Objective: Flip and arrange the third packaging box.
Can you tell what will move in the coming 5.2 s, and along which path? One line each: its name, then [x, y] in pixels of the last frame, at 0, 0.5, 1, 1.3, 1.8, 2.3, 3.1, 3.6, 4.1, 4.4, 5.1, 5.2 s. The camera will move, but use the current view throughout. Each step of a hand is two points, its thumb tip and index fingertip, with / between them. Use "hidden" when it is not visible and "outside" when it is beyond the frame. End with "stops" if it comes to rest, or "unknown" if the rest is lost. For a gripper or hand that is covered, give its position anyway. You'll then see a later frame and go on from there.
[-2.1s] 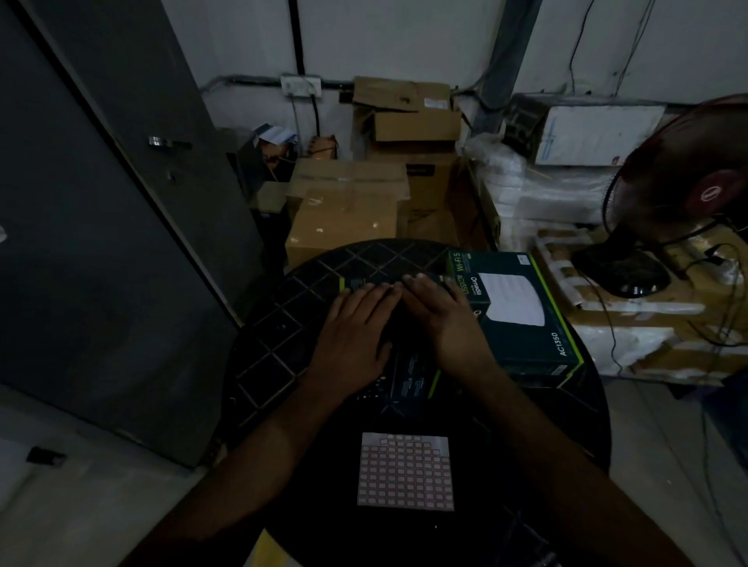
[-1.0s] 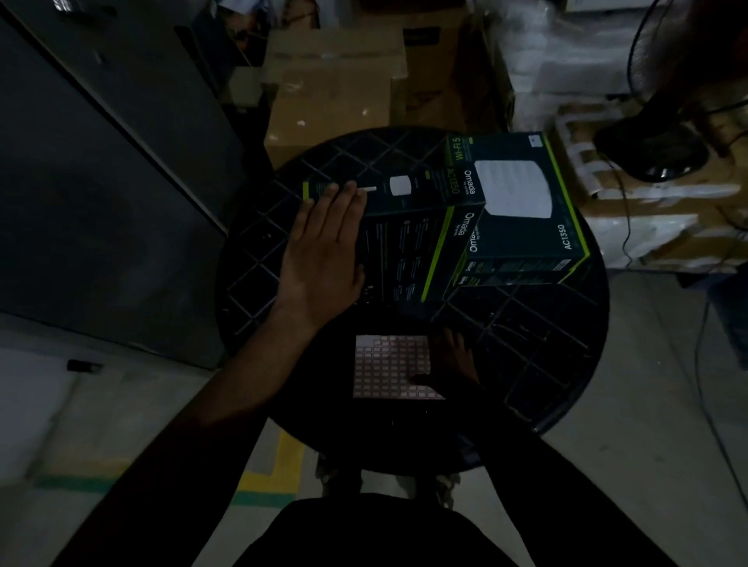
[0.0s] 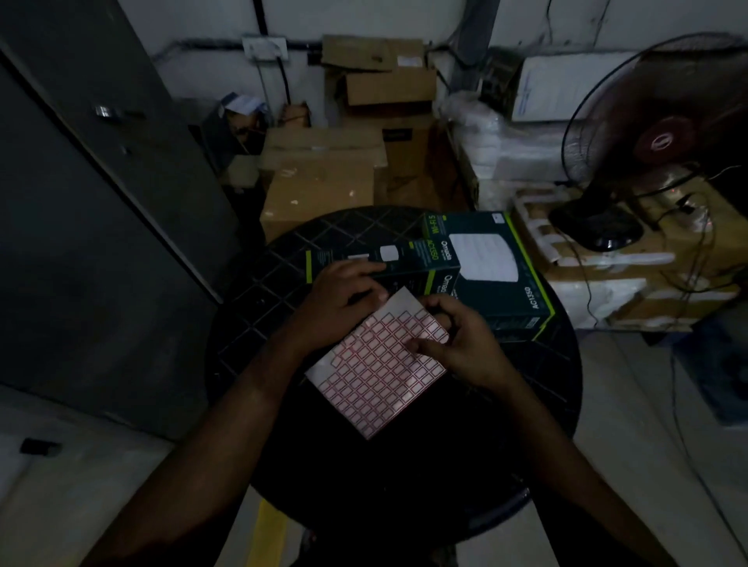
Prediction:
dark green Omada Wi-Fi box: [383, 283] [383, 283] [383, 283] [383, 283] [383, 283] [383, 283] [383, 283] [381, 302] [378, 300] [375, 303] stops
sheet of red-and-white stickers: [379, 362] [370, 340] [377, 329] [385, 333] [377, 339] [380, 340] [378, 333] [403, 409] [346, 464] stops
small seal sticker: hidden hidden hidden hidden hidden hidden [428, 301] [422, 325] [417, 345] hidden hidden hidden
left hand: [385, 290]/[388, 291] [379, 299]/[381, 304] [381, 297]/[383, 296] [381, 298]/[388, 299] [381, 299]/[386, 299] [382, 301]/[385, 305] [380, 301]/[382, 304] [370, 301]/[390, 280] [365, 300]/[382, 283] [361, 296]/[378, 275] stops
right hand: [409, 346]/[415, 310] [406, 326]/[413, 303] [410, 302]/[408, 282] [383, 302]/[402, 280] [410, 289]/[404, 291] [417, 301]/[411, 305] [417, 302]/[412, 308] [411, 378]/[408, 388] [419, 346]/[413, 349] [406, 274]/[402, 275] [393, 275]/[388, 258] [388, 271]/[388, 260]

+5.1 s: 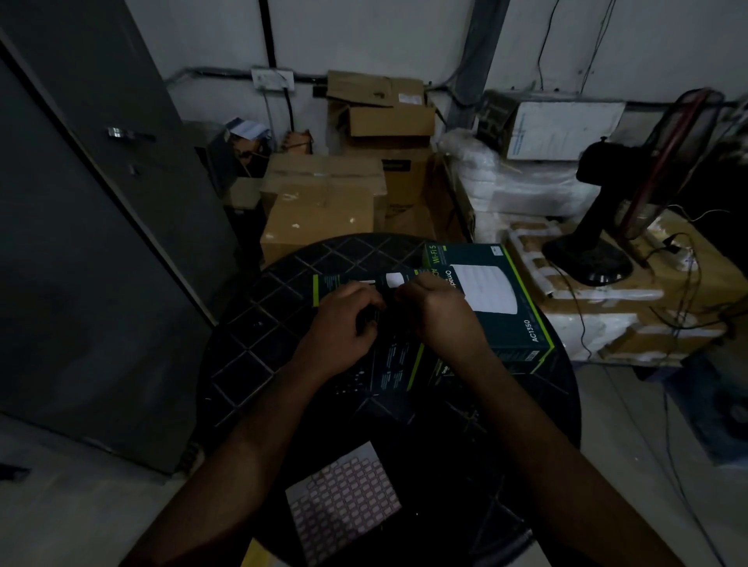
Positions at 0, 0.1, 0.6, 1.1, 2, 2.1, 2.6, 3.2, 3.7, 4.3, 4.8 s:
dark green Omada Wi-Fi box: [386, 333] [386, 334] [386, 336] [388, 334] [390, 334] [390, 334] [390, 333] [383, 341] [383, 348] [363, 384] [339, 360]
small seal sticker: hidden hidden hidden [397, 301] [396, 298] [396, 298] [396, 298] [399, 311] [394, 367] hidden hidden
left hand: [371, 324]/[384, 307] [370, 325]/[383, 307] [366, 327]/[384, 310] [366, 327]/[383, 312] [388, 305]/[396, 296] [373, 304]/[373, 293] [329, 311]/[330, 304] [308, 311]/[314, 299] [305, 313]/[313, 323] [313, 418]/[316, 403] [337, 405]/[315, 360]
right hand: [401, 305]/[395, 288] [395, 301]/[396, 290] [400, 286]/[404, 303] [408, 309]/[399, 291] [403, 302]/[401, 297] [416, 299]/[415, 291] [451, 300]/[453, 294] [456, 287]/[453, 271] [442, 310]/[458, 327] [415, 408]/[410, 363] [379, 399]/[387, 345]

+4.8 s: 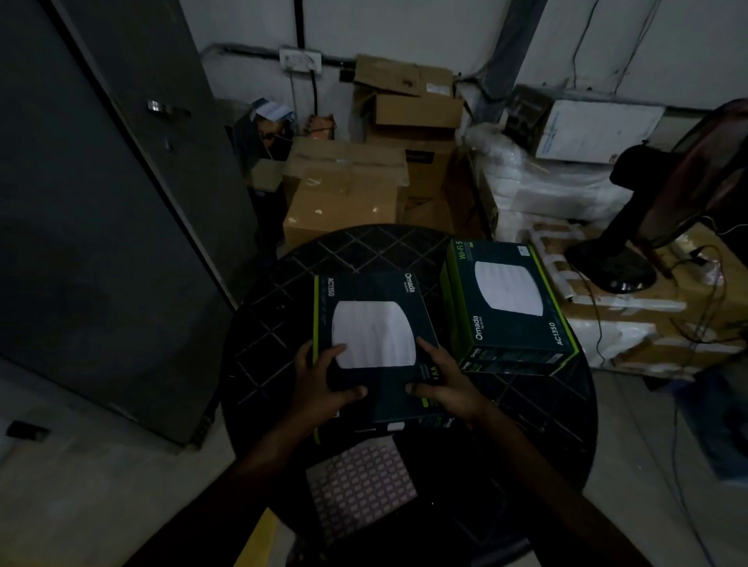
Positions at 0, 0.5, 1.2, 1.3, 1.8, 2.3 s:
dark green Omada Wi-Fi box: [374, 348] [415, 298] [524, 264] [522, 267] [525, 273] [531, 280]
left hand: [366, 393]/[345, 347] [399, 344]/[391, 296] [515, 297]/[499, 264] [516, 298]/[500, 266] [519, 311]/[506, 277] [523, 314]/[509, 282]
right hand: [407, 390]/[416, 337] [436, 344]/[463, 299] [542, 302]/[552, 267] [539, 302]/[548, 268] [545, 315]/[555, 279] [554, 312]/[559, 284]

